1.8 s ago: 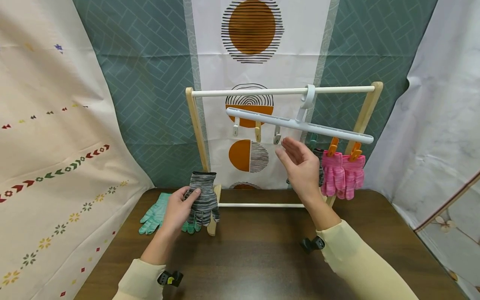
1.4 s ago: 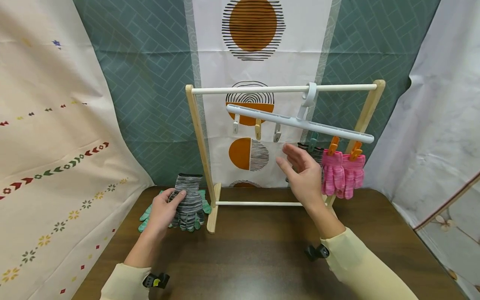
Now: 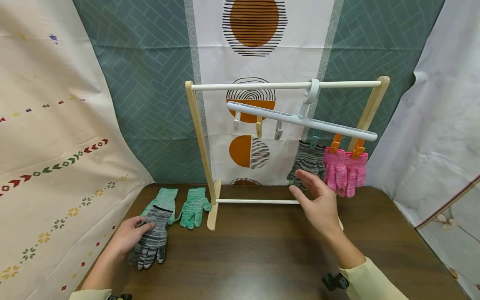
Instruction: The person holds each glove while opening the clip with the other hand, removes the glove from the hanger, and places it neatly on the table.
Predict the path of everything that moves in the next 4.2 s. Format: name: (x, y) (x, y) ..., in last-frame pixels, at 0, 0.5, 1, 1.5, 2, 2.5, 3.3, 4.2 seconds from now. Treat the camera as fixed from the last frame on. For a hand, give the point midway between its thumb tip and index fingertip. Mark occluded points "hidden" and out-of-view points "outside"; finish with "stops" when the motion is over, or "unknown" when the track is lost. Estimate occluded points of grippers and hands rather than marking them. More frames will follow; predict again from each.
grey striped glove: (153, 237) (148, 247) (146, 250) (141, 253) stops
left hand: (149, 220) (141, 236) (138, 240) (141, 222) (163, 205) (194, 192) (241, 180) (283, 161)
right hand: (293, 179) (298, 186) (303, 187) (310, 185) (317, 185) (323, 181) (327, 171) (325, 159)

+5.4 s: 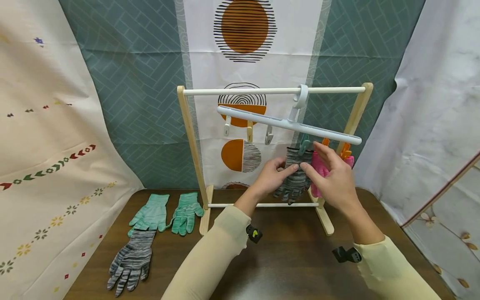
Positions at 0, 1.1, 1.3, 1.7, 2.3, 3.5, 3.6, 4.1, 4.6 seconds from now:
grey striped glove: (295, 176) (287, 182) (286, 182) (286, 182) (285, 182) (271, 195) (269, 196) (256, 201) (245, 204)
pale blue clip hanger: (289, 125) (281, 125) (277, 126) (276, 126) (278, 126) (280, 126) stops
left hand: (294, 165) (288, 168) (288, 170) (287, 172) (286, 172) (267, 187) (264, 188) (254, 190) (242, 194)
right hand: (307, 154) (299, 141) stops

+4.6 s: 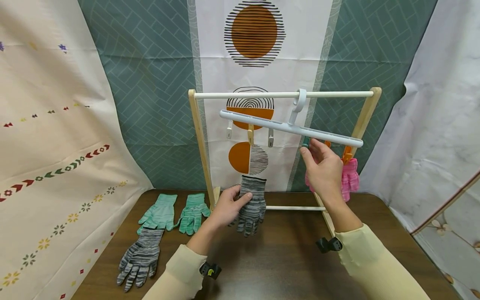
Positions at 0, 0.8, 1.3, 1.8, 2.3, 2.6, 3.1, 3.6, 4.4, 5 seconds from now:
grey striped glove: (252, 205) (239, 202) (231, 201) (223, 203) (214, 209) (206, 220) (199, 232) (193, 239) (191, 247) (189, 242)
left hand: (249, 195) (232, 196) (223, 194) (212, 197) (200, 208) (194, 212) (188, 230) (182, 238) (179, 238) (177, 232)
right hand: (304, 143) (308, 148) (309, 156) (304, 170) (297, 185) (297, 191) (298, 196) (297, 200) (301, 206) (310, 202)

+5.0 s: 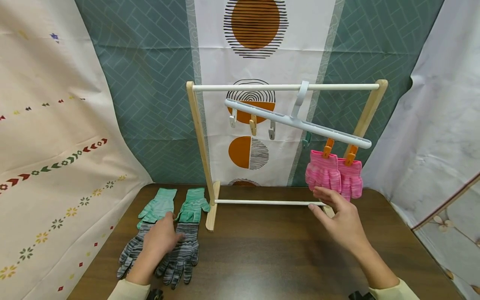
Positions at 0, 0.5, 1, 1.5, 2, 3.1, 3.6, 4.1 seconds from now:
pink glove: (323, 172) (323, 172) (323, 172) (323, 172) (323, 172) (323, 172) (313, 181) (308, 186)
left hand: (177, 227) (191, 212) (216, 199) (240, 189) (264, 182) (312, 161) (315, 166) (312, 168)
right hand: (311, 198) (317, 195) (323, 191) (331, 185) (334, 177) (332, 166) (329, 161) (325, 156)

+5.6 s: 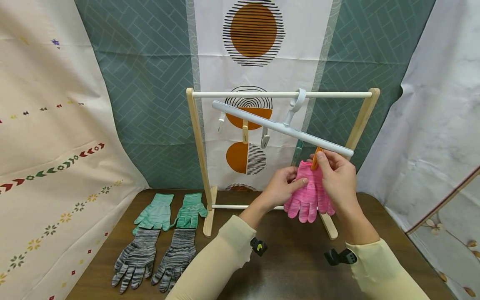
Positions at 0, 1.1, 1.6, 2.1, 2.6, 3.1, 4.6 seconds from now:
pink glove: (305, 193) (303, 195) (294, 199) (279, 204) (268, 208) (262, 211) (236, 229)
pale blue clip hanger: (284, 128) (286, 129) (286, 129) (289, 129) (290, 128) (295, 128) (295, 128)
left hand: (306, 178) (302, 183) (293, 186) (277, 192) (265, 194) (259, 195) (234, 213)
right hand: (316, 151) (316, 150) (317, 150) (319, 151) (321, 152) (321, 153) (325, 168)

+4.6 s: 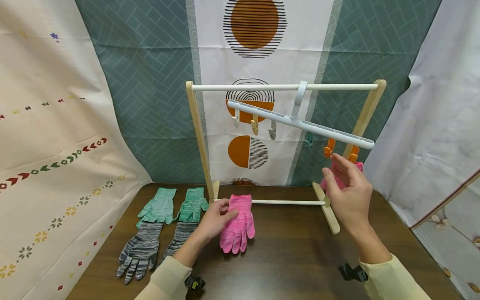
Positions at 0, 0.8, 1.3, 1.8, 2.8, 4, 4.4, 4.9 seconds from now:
pink glove: (238, 223) (231, 237) (226, 241) (227, 243) (232, 249) stops
left hand: (235, 207) (228, 220) (224, 226) (220, 227) (221, 218) (259, 200) (270, 198) (278, 195)
right hand: (327, 163) (316, 181) (315, 190) (318, 195) (336, 191) (363, 162) (354, 156) (351, 154)

